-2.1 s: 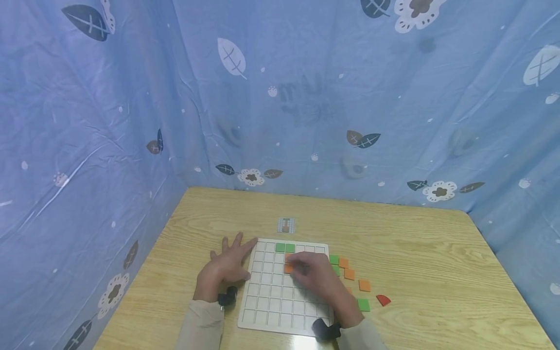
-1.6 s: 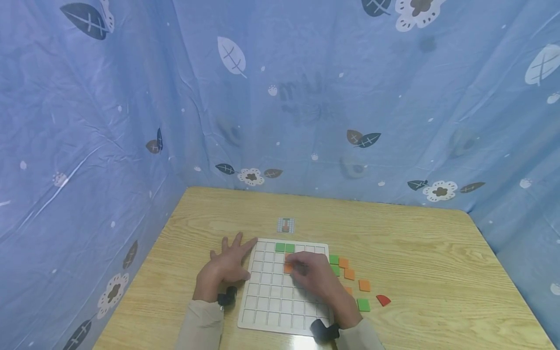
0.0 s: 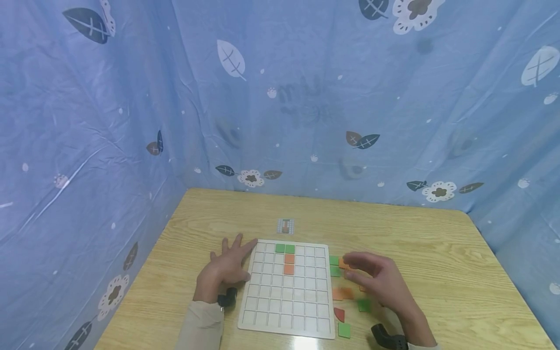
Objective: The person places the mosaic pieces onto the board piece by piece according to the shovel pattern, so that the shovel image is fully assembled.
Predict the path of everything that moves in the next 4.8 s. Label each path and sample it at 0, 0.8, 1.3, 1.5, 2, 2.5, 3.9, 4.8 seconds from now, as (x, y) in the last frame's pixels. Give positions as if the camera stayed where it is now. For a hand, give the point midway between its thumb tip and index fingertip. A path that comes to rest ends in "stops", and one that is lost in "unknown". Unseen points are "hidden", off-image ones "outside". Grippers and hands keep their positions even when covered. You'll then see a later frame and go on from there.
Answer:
orange square tile: (363, 288) (363, 288) (364, 285) (365, 285) (365, 285) (356, 277) (299, 270) (289, 280)
right hand: (347, 267) (368, 281) (367, 284) (367, 285) (368, 284) (360, 277) (303, 271) (292, 281)

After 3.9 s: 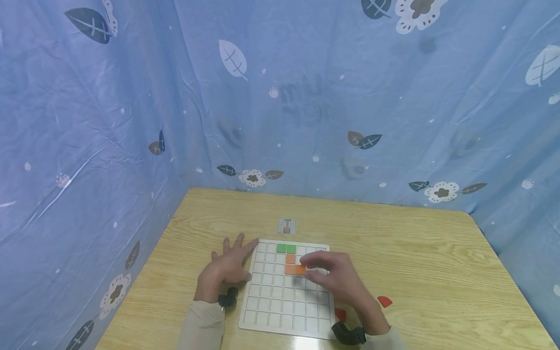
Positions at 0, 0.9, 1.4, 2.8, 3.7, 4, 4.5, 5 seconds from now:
orange square tile: (300, 270) (290, 280) stops
right hand: (305, 271) (293, 281) (291, 282) (291, 281) (331, 262) (347, 262) (357, 269) (355, 272)

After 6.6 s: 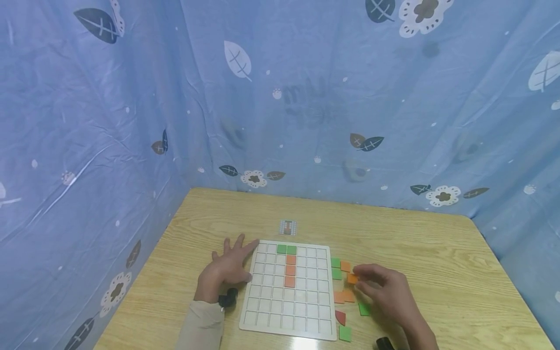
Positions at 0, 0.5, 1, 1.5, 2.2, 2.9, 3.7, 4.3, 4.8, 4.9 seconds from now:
orange square tile: (353, 279) (337, 281) (311, 286) (296, 290) (289, 294) stops
right hand: (356, 279) (340, 282) (315, 288) (300, 293) (293, 296) (291, 296) (321, 287) (349, 292) (365, 300) (366, 301)

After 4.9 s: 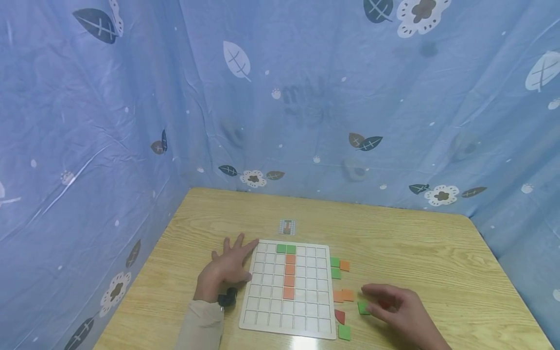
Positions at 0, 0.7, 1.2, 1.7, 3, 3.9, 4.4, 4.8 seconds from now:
green square tile: (364, 307) (364, 307) (364, 307) (364, 308) (340, 268) (314, 246) (304, 247) (302, 249)
right hand: (365, 300) (365, 308) (365, 309) (368, 310) (347, 269) (319, 246) (309, 247) (306, 249)

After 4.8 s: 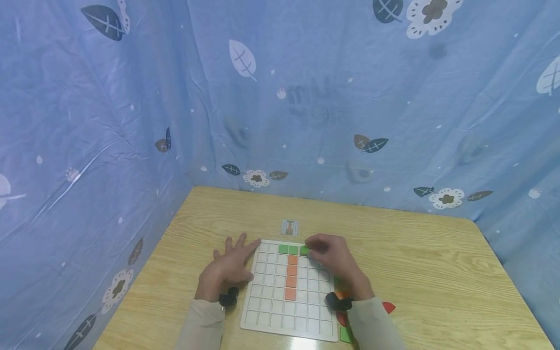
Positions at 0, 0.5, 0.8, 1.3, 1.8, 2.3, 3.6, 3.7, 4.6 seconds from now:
right hand: (308, 250) (306, 250) (309, 250) (326, 247) (348, 250) (354, 260) stops

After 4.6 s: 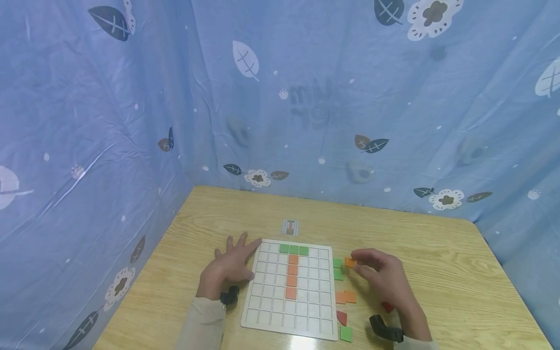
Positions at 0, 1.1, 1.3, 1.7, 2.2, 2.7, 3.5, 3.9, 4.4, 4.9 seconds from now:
orange square tile: (350, 262) (305, 279) (297, 282) (287, 285) (281, 290) stops
right hand: (354, 262) (309, 280) (302, 282) (290, 287) (284, 292) (281, 294) (292, 283) (312, 275) (342, 280) (358, 290)

